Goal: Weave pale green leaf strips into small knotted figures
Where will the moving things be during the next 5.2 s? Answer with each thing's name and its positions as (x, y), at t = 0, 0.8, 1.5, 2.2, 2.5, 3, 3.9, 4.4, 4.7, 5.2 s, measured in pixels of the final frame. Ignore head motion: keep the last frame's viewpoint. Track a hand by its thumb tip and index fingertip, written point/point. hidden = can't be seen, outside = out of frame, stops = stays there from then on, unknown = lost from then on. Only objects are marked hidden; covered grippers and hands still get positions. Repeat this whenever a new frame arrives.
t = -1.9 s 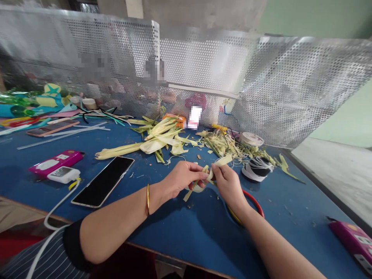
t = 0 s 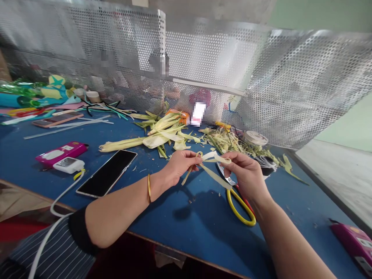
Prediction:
pale green woven leaf strips: (203, 160) (206, 164) (205, 164) (207, 167) (206, 168) (211, 178) (214, 186) (205, 171) (203, 168) (204, 168)
left hand: (204, 160)/(202, 160) (208, 165)/(201, 162) (205, 166)/(200, 164) (206, 171)/(203, 162) (206, 172)/(205, 156) (207, 182)/(211, 168) (226, 190)/(218, 196) (217, 173)/(212, 177) (212, 172)/(210, 177) (214, 171)/(210, 175)
right hand: (223, 161)/(222, 160) (212, 165)/(214, 170) (211, 165)/(210, 162) (210, 168)/(211, 173) (207, 169)/(206, 165) (212, 164)/(214, 171) (221, 156)/(221, 162) (213, 167)/(213, 174) (216, 166)/(216, 173) (220, 162)/(217, 162)

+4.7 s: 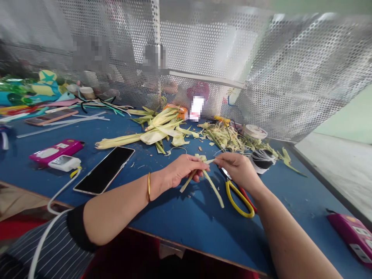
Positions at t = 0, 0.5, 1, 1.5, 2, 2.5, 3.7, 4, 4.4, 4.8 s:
pale green woven leaf strips: (202, 163) (202, 163) (199, 155) (201, 157) (200, 155) (200, 158) (206, 169) (208, 172) (209, 172) (212, 177)
left hand: (211, 167)/(209, 171) (213, 165)/(208, 169) (205, 161)/(205, 159) (206, 159)/(203, 159) (205, 158)/(205, 157) (206, 159)/(203, 161) (211, 172)/(206, 175) (215, 179)/(212, 182) (214, 175)/(210, 179) (217, 180)/(210, 188)
right hand: (215, 160)/(215, 167) (219, 156)/(215, 156) (203, 171)/(197, 172) (202, 180)/(198, 188) (207, 163)/(205, 160) (205, 164)/(209, 174) (209, 166)/(202, 165) (213, 166)/(203, 166) (220, 154)/(215, 157) (206, 163)/(211, 168)

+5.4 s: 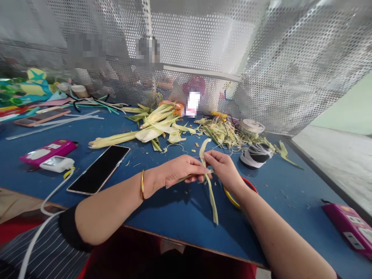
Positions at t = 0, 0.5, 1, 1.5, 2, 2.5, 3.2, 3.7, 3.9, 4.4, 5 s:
pale green woven leaf strips: (207, 171) (204, 165) (201, 155) (196, 152) (196, 153) (201, 154) (200, 157) (199, 160) (199, 160) (203, 166) (201, 165)
left hand: (213, 171)/(209, 178) (210, 164)/(206, 171) (205, 155)/(204, 161) (205, 157)/(201, 158) (202, 156)/(201, 156) (202, 153)/(202, 154) (201, 154)/(201, 157) (204, 159)/(201, 162) (204, 163)/(201, 167) (206, 168)/(204, 174) (204, 157)/(203, 168)
right hand: (203, 153)/(204, 162) (206, 153)/(207, 152) (213, 153)/(209, 150) (198, 170)/(194, 174) (197, 175)/(189, 175) (199, 159)/(203, 169) (207, 152)/(205, 156) (204, 157)/(206, 165) (206, 157)/(208, 164) (202, 159)/(204, 164) (207, 151)/(204, 161)

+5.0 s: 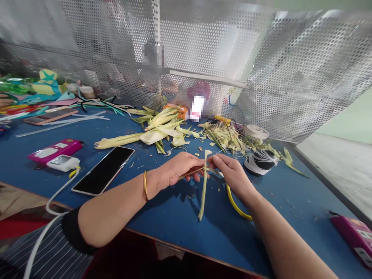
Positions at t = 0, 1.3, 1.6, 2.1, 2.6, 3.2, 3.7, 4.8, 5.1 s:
pale green woven leaf strips: (206, 169) (203, 158) (203, 157) (199, 153) (200, 154) (201, 155) (205, 163) (205, 172) (199, 161)
left hand: (209, 161)/(208, 173) (208, 160)/(208, 160) (203, 159)/(204, 155) (204, 157)/(203, 157) (203, 156)/(202, 154) (203, 154)/(203, 152) (212, 164)/(207, 166) (210, 170)/(203, 178) (207, 158)/(204, 164)
right hand: (212, 156)/(208, 166) (217, 160)/(211, 157) (197, 175)/(191, 175) (204, 169)/(199, 164) (203, 166)/(208, 178) (210, 161)/(210, 171) (212, 161)/(208, 164) (210, 165)/(209, 168) (202, 180)/(197, 182)

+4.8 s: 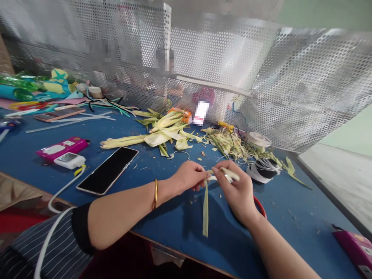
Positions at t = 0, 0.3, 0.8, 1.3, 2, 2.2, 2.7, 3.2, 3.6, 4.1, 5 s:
pale green woven leaf strips: (209, 177) (203, 166) (202, 161) (202, 162) (211, 169) (213, 168) (205, 158) (210, 166) (213, 170) (211, 165) (209, 161)
left hand: (213, 176)/(205, 183) (211, 164)/(207, 169) (205, 155)/(206, 160) (205, 157)/(206, 159) (216, 167)/(213, 172) (215, 172)/(217, 171) (209, 161)/(207, 161) (209, 172)/(213, 171) (213, 176)/(219, 178) (212, 167)/(211, 165) (207, 163)/(202, 159)
right hand: (214, 170)/(213, 173) (205, 185)/(199, 187) (198, 187)/(197, 186) (203, 176)/(207, 173) (218, 160)/(218, 168) (219, 159)/(219, 168) (213, 162)/(211, 167) (216, 167)/(209, 168) (218, 166)/(223, 174) (214, 162)/(215, 167) (215, 164)/(216, 178)

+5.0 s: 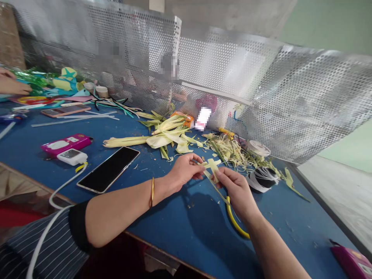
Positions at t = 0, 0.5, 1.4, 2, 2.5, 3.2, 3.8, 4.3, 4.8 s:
pale green woven leaf strips: (209, 167) (208, 170) (208, 173) (206, 172) (210, 187) (214, 196) (211, 189) (205, 173) (205, 170)
left hand: (208, 168)/(203, 164) (206, 170)/(203, 166) (206, 173)/(204, 168) (208, 176)/(206, 171) (210, 188)/(211, 189) (214, 204)/(211, 206) (218, 191)/(212, 195) (212, 176)/(206, 180) (211, 173)/(207, 175)
right hand: (216, 170)/(216, 183) (211, 175)/(218, 189) (211, 176)/(219, 188) (211, 174)/(212, 180) (209, 174)/(209, 179) (231, 161)/(230, 169) (225, 163)/(224, 165) (217, 170)/(214, 174) (197, 186)/(194, 190)

